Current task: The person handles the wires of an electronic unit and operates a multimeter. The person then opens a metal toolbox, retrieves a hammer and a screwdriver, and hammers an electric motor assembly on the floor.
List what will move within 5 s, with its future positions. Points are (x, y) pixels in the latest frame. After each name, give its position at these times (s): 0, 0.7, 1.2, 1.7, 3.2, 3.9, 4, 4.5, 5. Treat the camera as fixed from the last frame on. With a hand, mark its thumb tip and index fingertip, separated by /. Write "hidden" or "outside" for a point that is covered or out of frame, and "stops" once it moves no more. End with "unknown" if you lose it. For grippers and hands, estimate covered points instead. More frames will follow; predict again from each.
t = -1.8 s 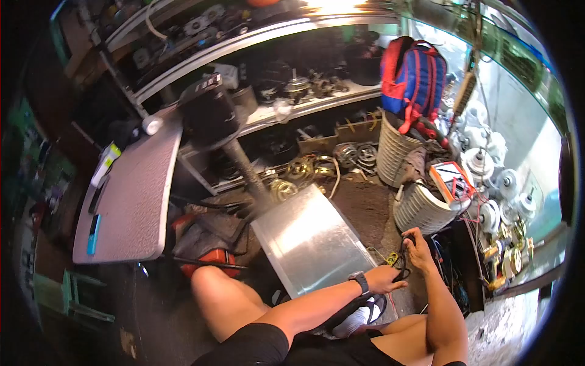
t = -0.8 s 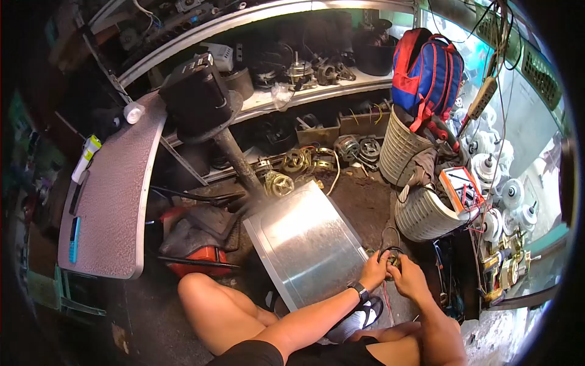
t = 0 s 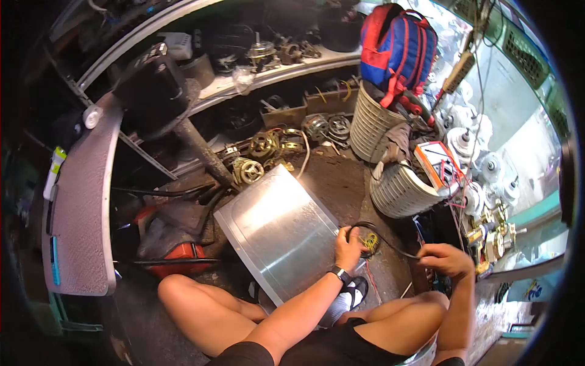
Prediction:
black power cord: (373, 232) (369, 240) (370, 237) (367, 236) (365, 239) (377, 240) (373, 236) (369, 258) (371, 242)
left hand: (356, 225)/(357, 229) (363, 231)/(359, 229) (366, 232)/(360, 231) (355, 225)/(360, 233) (352, 230)/(346, 221) (371, 239)/(369, 227) (364, 240)/(361, 228) (204, 192)/(208, 193) (212, 210)/(225, 208)
right hand: (421, 262)/(420, 263) (378, 226)/(373, 227) (370, 240)/(376, 225) (374, 243)/(376, 231) (353, 262)/(353, 260) (376, 252)/(384, 240) (375, 247)/(380, 235) (382, 262)/(371, 263) (372, 256)/(352, 247)

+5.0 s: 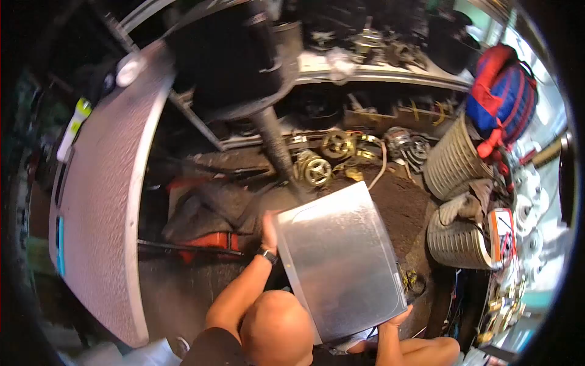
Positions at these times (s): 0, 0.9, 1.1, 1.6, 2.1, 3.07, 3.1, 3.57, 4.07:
silver metal electronic unit: (338, 261) (329, 298) (325, 309) (298, 309) (267, 303) (210, 296) (210, 297) (187, 290) (185, 279)
left hand: (266, 210)/(281, 211) (260, 340)/(283, 341) (280, 365)/(295, 363) outside outside (237, 332)/(241, 330) (234, 330)/(238, 328) (214, 318)/(216, 316) (161, 326)/(157, 322)
right hand: (411, 301)/(397, 287) (424, 251)/(409, 249) (412, 238)/(395, 240) (364, 244)/(355, 243) (299, 241)/(306, 223) (225, 256)/(246, 250) (225, 256)/(246, 250) (205, 273)/(226, 261) (307, 300)/(318, 282)

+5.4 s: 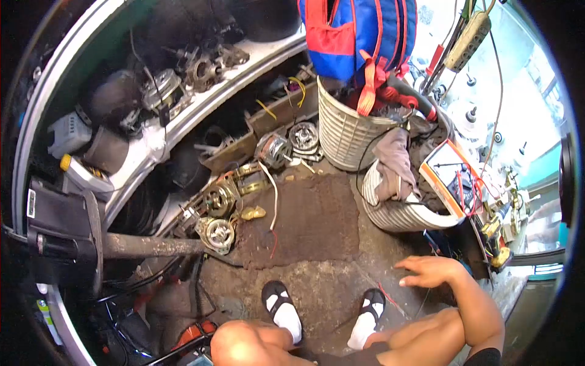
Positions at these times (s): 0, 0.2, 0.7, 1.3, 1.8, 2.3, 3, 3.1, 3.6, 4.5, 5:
brass-colored electric motor with wires: (218, 234) (218, 234) (218, 234) (218, 234) (216, 234) (227, 238) (290, 240) (306, 235) (338, 239) (333, 237) (330, 235)
left hand: (267, 312)/(265, 311) (254, 308)/(255, 308) (198, 339)/(197, 325) outside outside outside outside outside outside outside outside
right hand: (400, 285)/(397, 265) (390, 307)/(390, 289) (299, 295)/(304, 295) (291, 275)/(301, 277) (213, 234)/(225, 235) (223, 243)/(228, 255) (302, 245)/(302, 257) (316, 239)/(316, 251) (347, 253)/(347, 254) (339, 251)/(340, 258) (337, 251)/(343, 252)

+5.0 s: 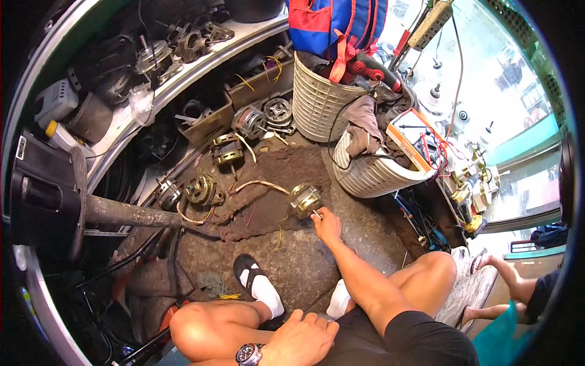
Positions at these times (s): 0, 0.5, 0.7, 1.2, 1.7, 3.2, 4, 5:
brass-colored electric motor with wires: (304, 199) (307, 201) (303, 198) (305, 207) (298, 216) (302, 230) (292, 238) (292, 238)
multimeter in orange box with probes: (418, 142) (418, 142) (418, 142) (418, 142) (418, 142) (417, 137) (398, 194) (380, 197)
left hand: (329, 339)/(324, 333) (321, 336)/(317, 324) (318, 331)/(309, 321) (307, 268)/(294, 253) (300, 223)/(277, 208) (294, 231)/(286, 217) (408, 205)/(411, 198) (382, 215)/(383, 185)
right hand: (313, 213)/(318, 216) (313, 210)/(314, 217) (310, 205)/(310, 213) (307, 213)/(309, 224) (316, 222)/(315, 224) (423, 166)/(443, 133) (413, 244)/(439, 208) (410, 245)/(418, 229)

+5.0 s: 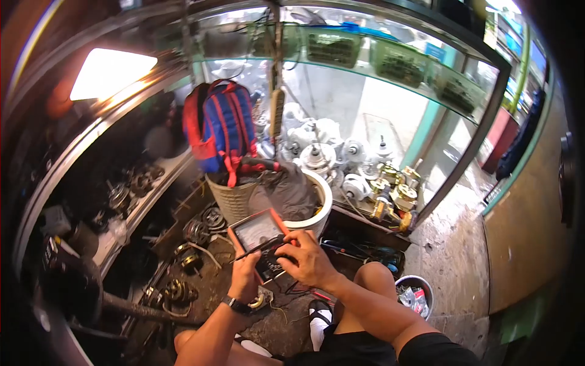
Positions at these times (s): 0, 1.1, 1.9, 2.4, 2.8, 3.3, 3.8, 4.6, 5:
multimeter in orange box with probes: (264, 245) (217, 228) (215, 229) (240, 242) (247, 263) (246, 282) (255, 293) (290, 313) (272, 256)
left hand: (259, 253)/(258, 238) (217, 243)/(213, 229) (205, 238)/(224, 236) (227, 255)/(237, 250) (235, 268)/(240, 250) (241, 282)/(244, 261) (238, 294)/(249, 273) (277, 309)/(286, 289) (256, 260)/(261, 254)
right hand: (281, 262)/(280, 251) (252, 271)/(251, 262) (227, 276)/(228, 282) (245, 294)/(238, 291) (278, 268)/(265, 261) (272, 249)/(266, 247) (249, 264)/(243, 262) (277, 301)/(253, 288) (304, 279)/(320, 243)

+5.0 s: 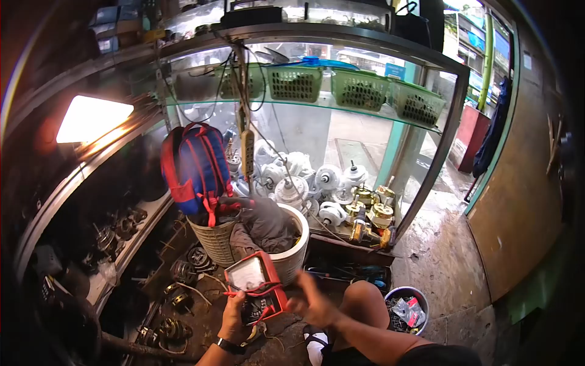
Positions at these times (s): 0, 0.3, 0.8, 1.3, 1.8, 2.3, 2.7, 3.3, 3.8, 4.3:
multimeter in orange box with probes: (256, 287) (269, 275) (410, 82) (417, 82) (424, 92) (427, 98) (427, 98) hidden hidden hidden
left hand: (241, 292)/(246, 287) (247, 282)/(258, 272) (258, 297)/(264, 291) (248, 310)/(250, 304) (259, 330)/(253, 322) (267, 355)/(262, 347) (286, 350)/(278, 352) (252, 325)/(228, 334) (236, 328)/(231, 334) (238, 323)/(246, 319)
right hand: (288, 304)/(299, 270) (290, 285)/(296, 262) (424, 81)/(417, 86) (431, 69)/(426, 75) (428, 103)/(436, 93) (358, 307)/(357, 304) (329, 308)/(325, 297) (312, 350)/(300, 338) (311, 350)/(300, 339) (317, 350)/(305, 338)

